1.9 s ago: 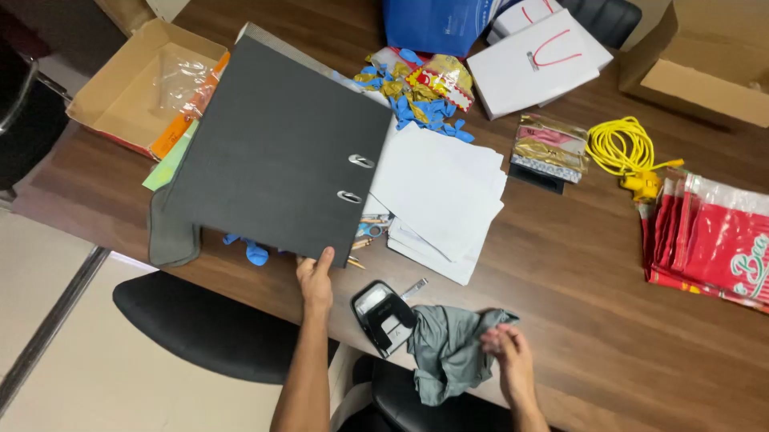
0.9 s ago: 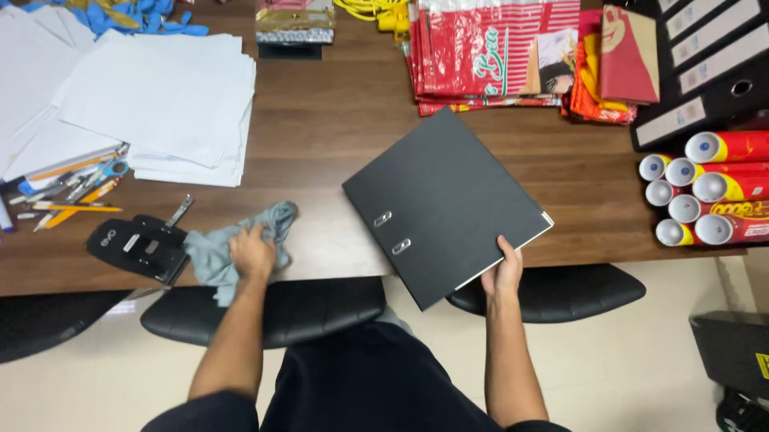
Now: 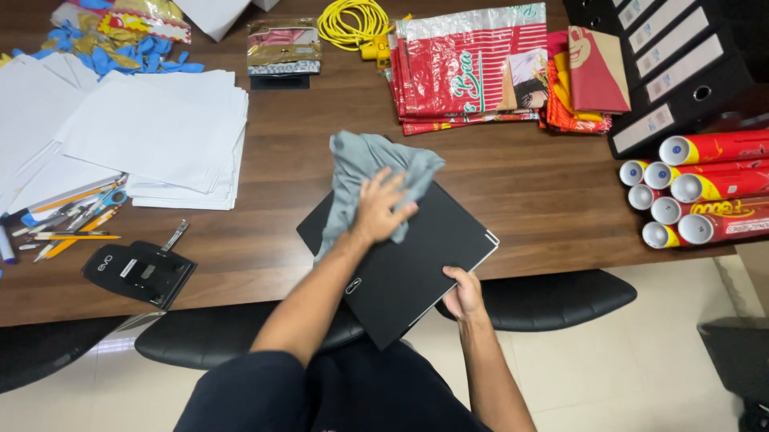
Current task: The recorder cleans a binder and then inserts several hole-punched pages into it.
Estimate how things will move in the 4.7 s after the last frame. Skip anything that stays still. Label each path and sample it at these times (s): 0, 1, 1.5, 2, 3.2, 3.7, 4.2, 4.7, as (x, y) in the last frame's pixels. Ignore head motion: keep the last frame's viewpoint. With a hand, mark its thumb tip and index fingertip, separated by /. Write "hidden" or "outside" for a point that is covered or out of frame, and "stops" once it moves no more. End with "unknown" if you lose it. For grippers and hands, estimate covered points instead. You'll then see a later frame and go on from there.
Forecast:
black lever-arch binder: (399, 250) (393, 216) (387, 192) (359, 175) (422, 207) (442, 196) (441, 215) (423, 217)
grey cleaning cloth: (375, 186) (387, 251) (286, 230) (287, 238) (337, 247) (359, 248) (371, 236) (368, 265)
left hand: (413, 210)/(408, 191) (424, 278)/(416, 241) (316, 233)/(307, 222) (310, 246)/(309, 238) (333, 248)/(331, 236) (366, 239)/(358, 223) (382, 252)/(371, 226) (386, 287)/(384, 261)
right hand: (446, 268)/(439, 250) (448, 254)/(431, 243) (451, 237)/(436, 223) (432, 195)/(464, 169) (366, 211)/(380, 204) (393, 204)/(405, 199) (525, 201)/(512, 207) (476, 210)/(458, 197)

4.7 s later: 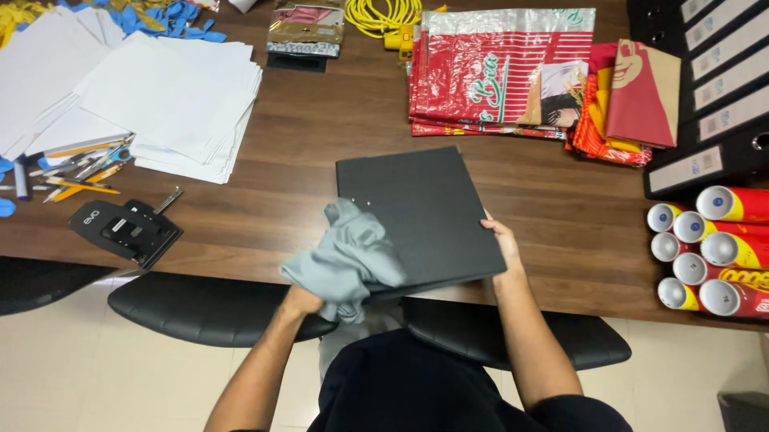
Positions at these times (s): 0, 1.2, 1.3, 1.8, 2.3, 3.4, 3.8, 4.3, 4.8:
black lever-arch binder: (418, 221) (406, 234) (404, 234) (423, 226) (427, 219) (419, 226) (439, 228) (423, 209) (354, 215)
grey cleaning cloth: (345, 262) (354, 200) (351, 209) (399, 201) (422, 248) (361, 230) (333, 258) (303, 234) outside
left hand: (360, 287)/(363, 260) (392, 176)/(383, 153) (387, 202)/(382, 173) (436, 201)/(432, 175) (471, 271)/(477, 237) (406, 232)/(398, 199) (349, 262)/(347, 252) (239, 226)/(235, 211) outside
right hand: (482, 222)/(467, 204) (457, 257)/(463, 229) (457, 256)/(462, 229) (477, 248)/(480, 224) (503, 233)/(469, 224) (468, 253)/(462, 236) (487, 248)/(482, 230) (449, 241)/(454, 215) (360, 247)/(374, 221)

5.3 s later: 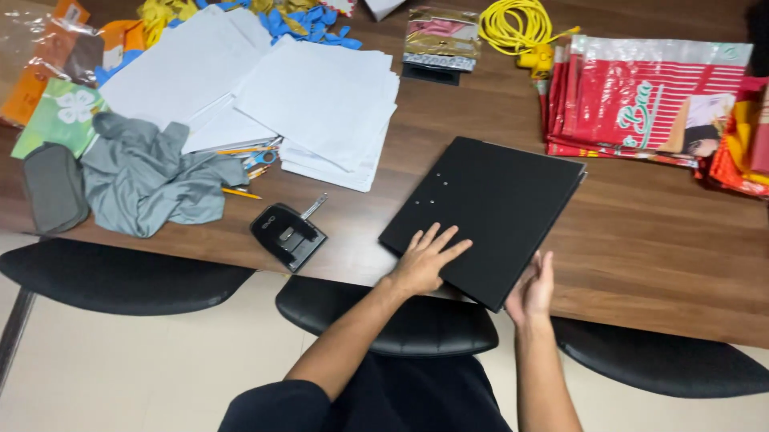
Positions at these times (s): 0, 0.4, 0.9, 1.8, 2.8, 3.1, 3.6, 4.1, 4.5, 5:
black lever-arch binder: (484, 218) (515, 226) (501, 223) (514, 224) stops
white hole-punched sheet: (316, 103) (316, 103) (316, 103) (316, 103) (316, 103) (316, 103) (316, 103) (326, 108) (318, 113) (342, 130)
left hand: (438, 279)/(470, 244) (447, 232)/(449, 205) (377, 254)/(343, 258) (449, 214)/(448, 210) (431, 205)/(437, 196) (427, 271)/(414, 241) (430, 252)/(418, 235) (355, 175)/(359, 161) (335, 190)/(345, 175) (327, 211)/(325, 201)
right hand: (549, 249)/(520, 235) (559, 254)/(558, 236) (634, 257)/(641, 244) (482, 272)/(501, 226) (481, 272)/(497, 226) (480, 271)/(494, 224) (500, 256)/(523, 219) (460, 268)/(464, 258) (400, 184)/(401, 187) (408, 178)/(411, 172)

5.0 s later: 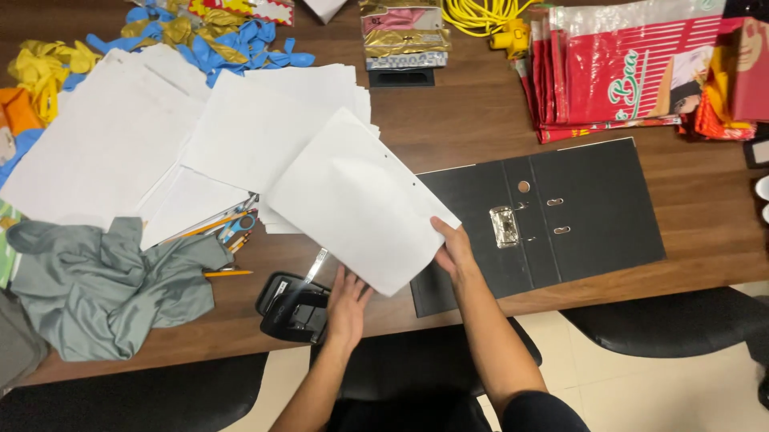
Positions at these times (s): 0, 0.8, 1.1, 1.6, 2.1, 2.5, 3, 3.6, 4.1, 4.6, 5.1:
white hole-punched sheet: (361, 202) (395, 244) (419, 264) (517, 280) (532, 264) (541, 261) (541, 258) (540, 253) (513, 247) (496, 248) (511, 250)
left hand: (353, 283)/(339, 265) (343, 268)/(341, 247) (357, 275)/(358, 262) (443, 269)/(437, 263) (456, 257)/(449, 252) (471, 258)/(463, 255) (472, 255)/(465, 250) (478, 251)/(467, 247) (447, 259)/(434, 249) (427, 285)/(403, 268) (438, 302)/(430, 286)
right hand: (431, 220)/(427, 208) (463, 259)/(454, 247) (462, 264)/(454, 255) (514, 275)/(502, 269) (504, 261)/(494, 257) (502, 260)/(493, 256) (501, 259)/(492, 255) (499, 258)/(488, 254) (492, 254)/(483, 257) (492, 259)/(493, 256) (500, 261)/(501, 253)

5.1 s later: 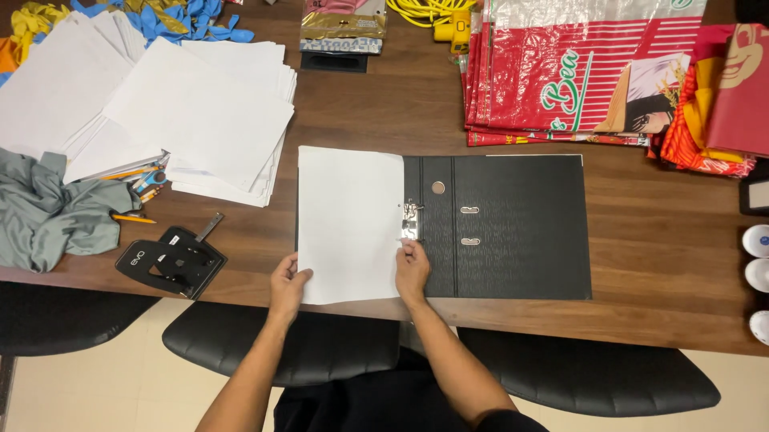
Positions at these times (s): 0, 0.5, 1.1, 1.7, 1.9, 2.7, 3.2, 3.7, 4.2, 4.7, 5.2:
white hole-punched sheet: hidden hidden hidden hidden hidden (227, 140) (229, 167) (259, 193) (333, 242) (371, 241) (381, 235)
left hand: (308, 270)/(307, 254) (310, 261)/(307, 241) (337, 275)/(336, 247) (325, 261)/(326, 245) (306, 246)/(306, 235) (270, 207)/(279, 199) (239, 241)/(245, 221) (240, 209)/(249, 202) (301, 259)/(305, 251) (338, 245)/(338, 233) (348, 241)/(347, 228)
right hand: (400, 249)/(403, 241) (389, 253)/(397, 225) (375, 274)/(385, 250) (360, 265)/(366, 247) (335, 271)/(338, 257) (327, 210)/(327, 205) (312, 198)/(314, 180) (336, 241)/(343, 224) (397, 258)/(396, 255) (420, 260)/(416, 254) (422, 257)/(417, 252)

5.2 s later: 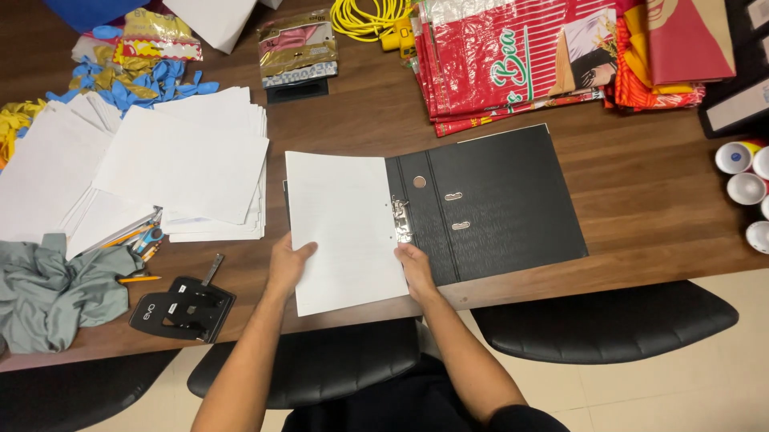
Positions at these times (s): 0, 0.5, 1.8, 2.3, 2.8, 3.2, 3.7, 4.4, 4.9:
white hole-punched sheet: (345, 232) (351, 228) (339, 233) (301, 229) (301, 229) (301, 229) (301, 229) (301, 229) hidden
white hole-punched sheet: hidden hidden hidden hidden (218, 178) (264, 220) (273, 240) (323, 262) (341, 238)
left hand: (315, 244)/(313, 233) (319, 242)/(318, 230) (335, 295)/(331, 268) (276, 262)/(273, 252) (261, 229)/(266, 211) (246, 293)/(255, 282) (254, 273)/(249, 257) (283, 290)/(285, 290) (310, 259)/(312, 252)
right hand: (396, 249)/(392, 246) (399, 247)/(394, 243) (373, 271)/(378, 249) (332, 280)/(337, 260) (301, 282)/(310, 263) (325, 214)/(303, 223) (312, 254)/(311, 245) (358, 270)/(358, 270) (387, 264)/(381, 259)

